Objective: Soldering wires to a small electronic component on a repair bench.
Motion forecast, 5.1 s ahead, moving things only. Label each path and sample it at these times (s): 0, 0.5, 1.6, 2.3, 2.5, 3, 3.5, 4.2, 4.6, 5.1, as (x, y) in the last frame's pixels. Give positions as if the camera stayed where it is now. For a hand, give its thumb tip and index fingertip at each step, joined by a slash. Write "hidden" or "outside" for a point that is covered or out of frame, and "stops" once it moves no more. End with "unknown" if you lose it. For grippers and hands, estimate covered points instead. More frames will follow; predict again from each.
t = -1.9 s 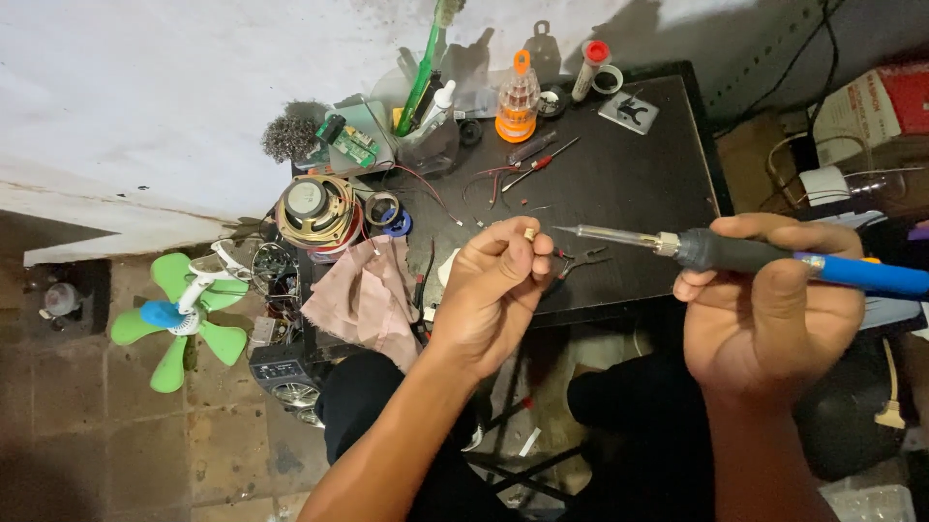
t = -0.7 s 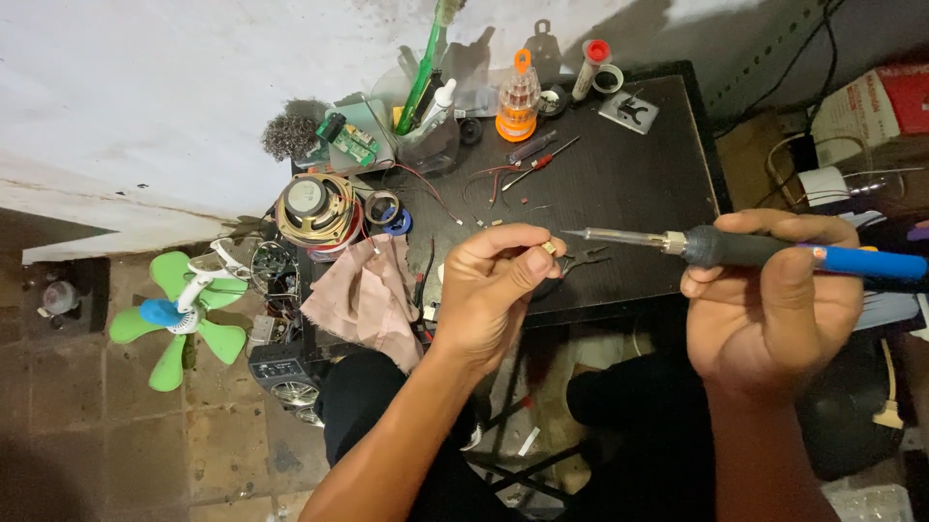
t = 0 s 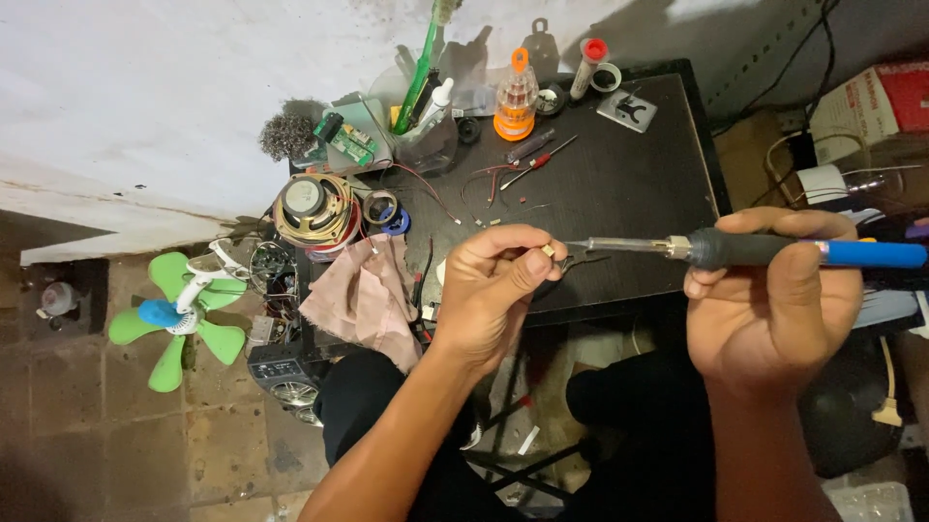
blue and grey soldering iron: (743, 249) (800, 214) (832, 212) (840, 206) (836, 205) (831, 204) (829, 204) (825, 203) (832, 202) (841, 202)
small electronic component: (547, 249) (568, 242) hidden hidden hidden hidden hidden hidden hidden hidden
red and black pliers: (569, 265) (569, 265) hidden (566, 248) stops
left hand: (547, 261)/(545, 241) (563, 247)/(567, 230) (595, 253)/(614, 248) (603, 260)/(606, 247) (610, 262)/(614, 251) (596, 264)/(607, 248) (598, 251)/(614, 249) (611, 248)/(610, 248) (601, 252)/(610, 249) (611, 254)/(605, 247)
right hand: (796, 246)/(784, 229) (858, 213)/(837, 199) (877, 205)/(855, 197) (888, 198)/(862, 191) (881, 200)/(862, 191) (874, 198)/(856, 190) (874, 198)/(854, 187) (869, 198)/(850, 187) (877, 195)/(857, 184) (891, 197)/(864, 187)

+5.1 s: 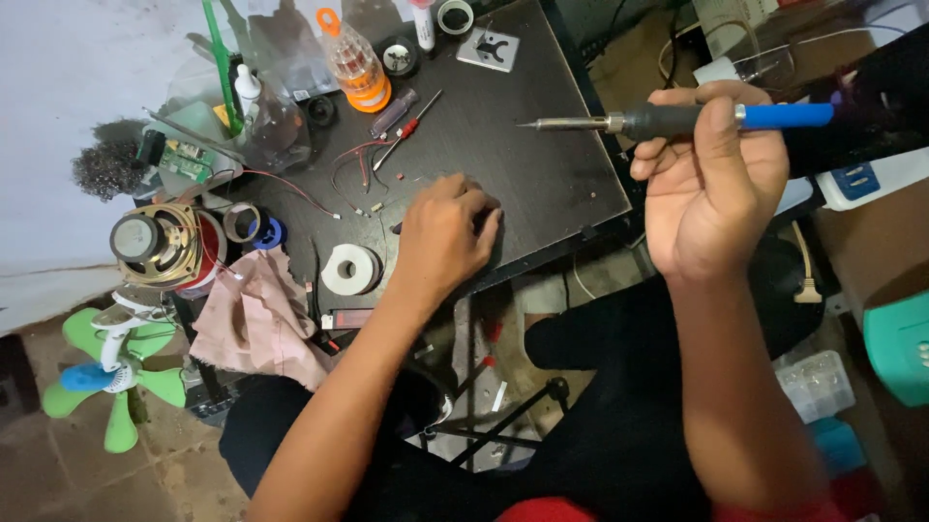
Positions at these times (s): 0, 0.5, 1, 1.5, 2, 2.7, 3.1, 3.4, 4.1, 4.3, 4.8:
red and black pliers: (450, 220) (453, 220) (455, 221) (455, 221) (456, 221) (475, 222) (468, 226) (468, 226) (487, 213) (463, 214) (467, 218)
left hand: (497, 215)/(490, 209) (509, 219)/(507, 198) (509, 203)/(496, 195) (507, 202)/(503, 194) (512, 200)/(501, 195) (463, 226)/(472, 212) (446, 241)/(452, 227) (449, 239)/(457, 223) (481, 205)/(489, 199) (486, 212)/(509, 203) (498, 242)/(510, 197)

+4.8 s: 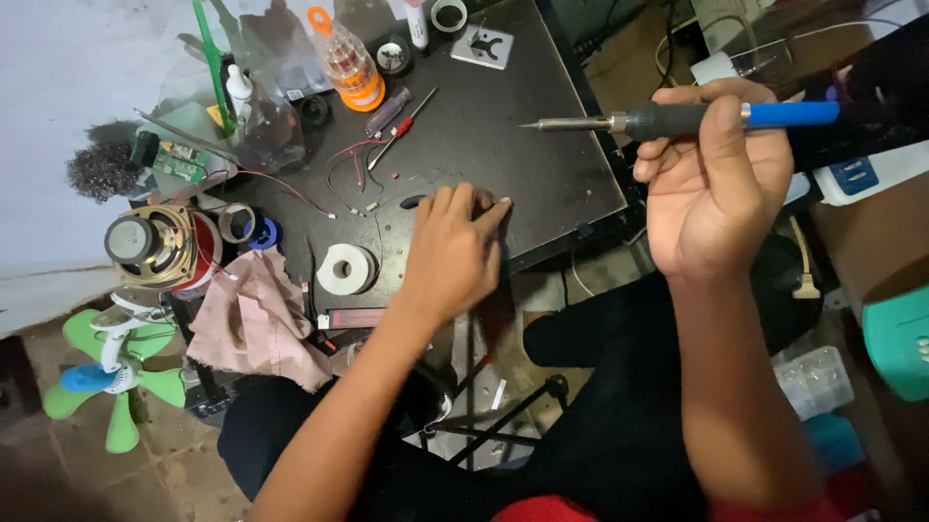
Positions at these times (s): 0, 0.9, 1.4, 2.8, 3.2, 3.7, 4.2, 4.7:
blue and grey soldering iron: (678, 120) (671, 120) (676, 117) (640, 106) (598, 125) (588, 139) (596, 155) (590, 153)
left hand: (493, 241)/(505, 196) (495, 237)/(498, 207) (461, 256)/(442, 175) (430, 175)/(428, 179) (460, 195)/(457, 196) (481, 195)/(469, 200) (484, 204)/(474, 206) (484, 205)/(476, 208)
right hand: (720, 104)/(700, 99) (714, 104)/(696, 99) (723, 100)/(699, 98) (676, 82)/(647, 79) (617, 96)/(600, 106) (601, 113)/(585, 119) (609, 134)/(596, 144) (595, 133)/(589, 140)

